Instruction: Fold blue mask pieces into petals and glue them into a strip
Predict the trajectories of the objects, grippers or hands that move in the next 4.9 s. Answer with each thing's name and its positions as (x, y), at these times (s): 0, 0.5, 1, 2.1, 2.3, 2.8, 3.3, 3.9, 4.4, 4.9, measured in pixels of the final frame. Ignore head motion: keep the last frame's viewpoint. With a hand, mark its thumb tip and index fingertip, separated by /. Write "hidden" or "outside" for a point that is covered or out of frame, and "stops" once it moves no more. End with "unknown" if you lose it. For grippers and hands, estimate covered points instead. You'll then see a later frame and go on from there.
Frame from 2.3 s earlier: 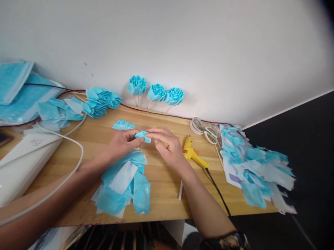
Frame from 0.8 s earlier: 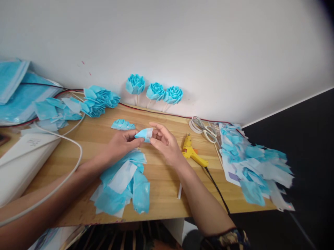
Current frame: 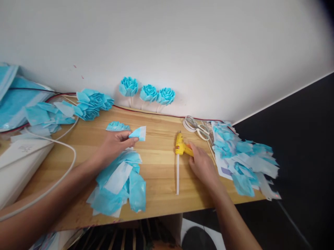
small folded blue mask petal: (139, 133) (140, 135) (143, 139) (142, 139) (142, 139) (142, 139) (140, 133) (143, 138) (142, 139) (138, 139)
yellow hot glue gun: (181, 147) (197, 142) (175, 149) (175, 150) (175, 150) (174, 150) (181, 153) (190, 151) (196, 150) (196, 150)
right hand: (194, 158)/(189, 142) (190, 149)/(184, 148) (177, 151)/(164, 150) (171, 157)/(165, 142) (170, 156)/(162, 145) (170, 155)/(163, 143) (181, 155)/(180, 137) (173, 144)/(170, 126) (147, 134)/(144, 135) (147, 140)/(140, 138)

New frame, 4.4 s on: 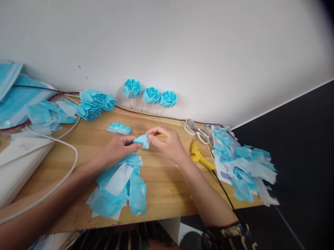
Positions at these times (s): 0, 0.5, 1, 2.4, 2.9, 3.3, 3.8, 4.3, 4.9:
left hand: (142, 144)/(136, 151) (141, 142)/(137, 149) (141, 140)/(136, 148) (144, 144)/(143, 147) (142, 138)/(138, 148) (144, 142)/(142, 146) (144, 142)/(140, 147) (141, 139)/(137, 145) (143, 142)/(139, 147)
right hand: (149, 136)/(145, 136) (149, 142)/(142, 140) (153, 145)/(141, 138) (147, 146)/(147, 128) (148, 146)/(147, 128) (147, 147)/(145, 129) (146, 148)/(144, 130) (153, 141)/(149, 147) (147, 147)/(145, 129)

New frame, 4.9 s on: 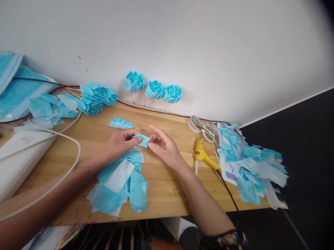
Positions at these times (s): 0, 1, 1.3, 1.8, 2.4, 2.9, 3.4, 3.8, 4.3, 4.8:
small folded blue mask petal: (142, 140) (148, 144) (153, 135) (148, 136) (149, 138) (147, 137) (155, 133) (146, 142) stops
yellow hot glue gun: (201, 152) (201, 152) (201, 152) (201, 152) (201, 152) (201, 152) (201, 152) (201, 152) (202, 152) (195, 142)
left hand: (145, 138)/(141, 144) (145, 141)/(141, 148) (146, 139)/(145, 145) (146, 144)/(143, 147) (145, 145)/(142, 148) (144, 143)/(140, 147) (123, 120)/(126, 115) (125, 122)/(128, 118) (121, 127)/(127, 126) unknown
right hand: (149, 145)/(147, 126) (152, 143)/(149, 128) (155, 138)/(157, 119) (149, 140)/(152, 122) (147, 142)/(150, 123) (155, 137)/(155, 123) (160, 131)/(161, 121) (179, 133)/(176, 120) (211, 163)/(201, 146) (188, 147)/(190, 129)

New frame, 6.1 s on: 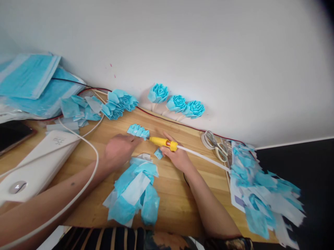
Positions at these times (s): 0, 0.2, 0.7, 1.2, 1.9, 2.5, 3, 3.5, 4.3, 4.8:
small folded blue mask petal: (159, 153) (159, 153) (159, 153) (159, 153) (159, 153) (150, 141) (149, 138) stops
yellow hot glue gun: (163, 143) (164, 142) (165, 141) (167, 146) (201, 154) stops
right hand: (160, 147)/(161, 134) (161, 146)/(162, 133) (161, 144)/(163, 130) (164, 150)/(165, 131) (177, 150)/(172, 147) (154, 136)/(154, 138) (152, 133)/(152, 135) (152, 133)/(152, 135) (154, 134)/(145, 129) (156, 129)/(149, 123)

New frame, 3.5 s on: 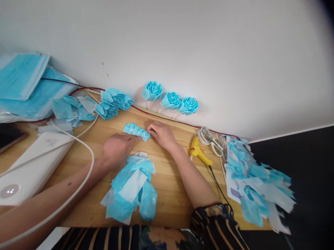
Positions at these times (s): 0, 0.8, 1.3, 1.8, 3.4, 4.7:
right hand: (148, 131)/(148, 133) (150, 132)/(141, 127) (151, 127)/(144, 121) (150, 130)/(143, 125) (151, 138)/(144, 133) (159, 127)/(152, 119)

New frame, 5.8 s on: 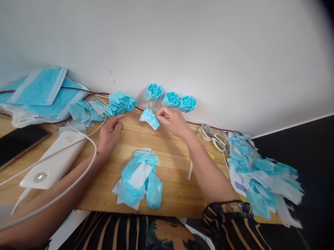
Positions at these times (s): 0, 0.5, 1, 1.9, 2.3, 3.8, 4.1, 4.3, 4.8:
small folded blue mask petal: (155, 124) (152, 132) (152, 136) stops
yellow hot glue gun: (198, 145) (198, 145) (198, 145) (198, 145) (198, 145) (199, 155) (217, 177) (219, 176) (221, 181)
strip of glued blue petals: (149, 118) (146, 126) (145, 133) stops
pile of blue and white mask pieces: (139, 178) (139, 178) (139, 178) (139, 178) (144, 179) hidden (139, 179) (139, 176) (141, 151)
left hand: (121, 123)/(125, 116) (122, 123)/(124, 115) (149, 132)/(151, 129) (141, 120)/(142, 120) (152, 199)/(165, 179) unknown
right hand: (157, 117)/(155, 119) (154, 128)/(148, 119) (154, 133)/(148, 118) (198, 139)/(193, 132) (177, 152)/(175, 137) (209, 164)/(205, 155) (230, 186)/(223, 175) (222, 183)/(219, 168) (167, 196)/(169, 165)

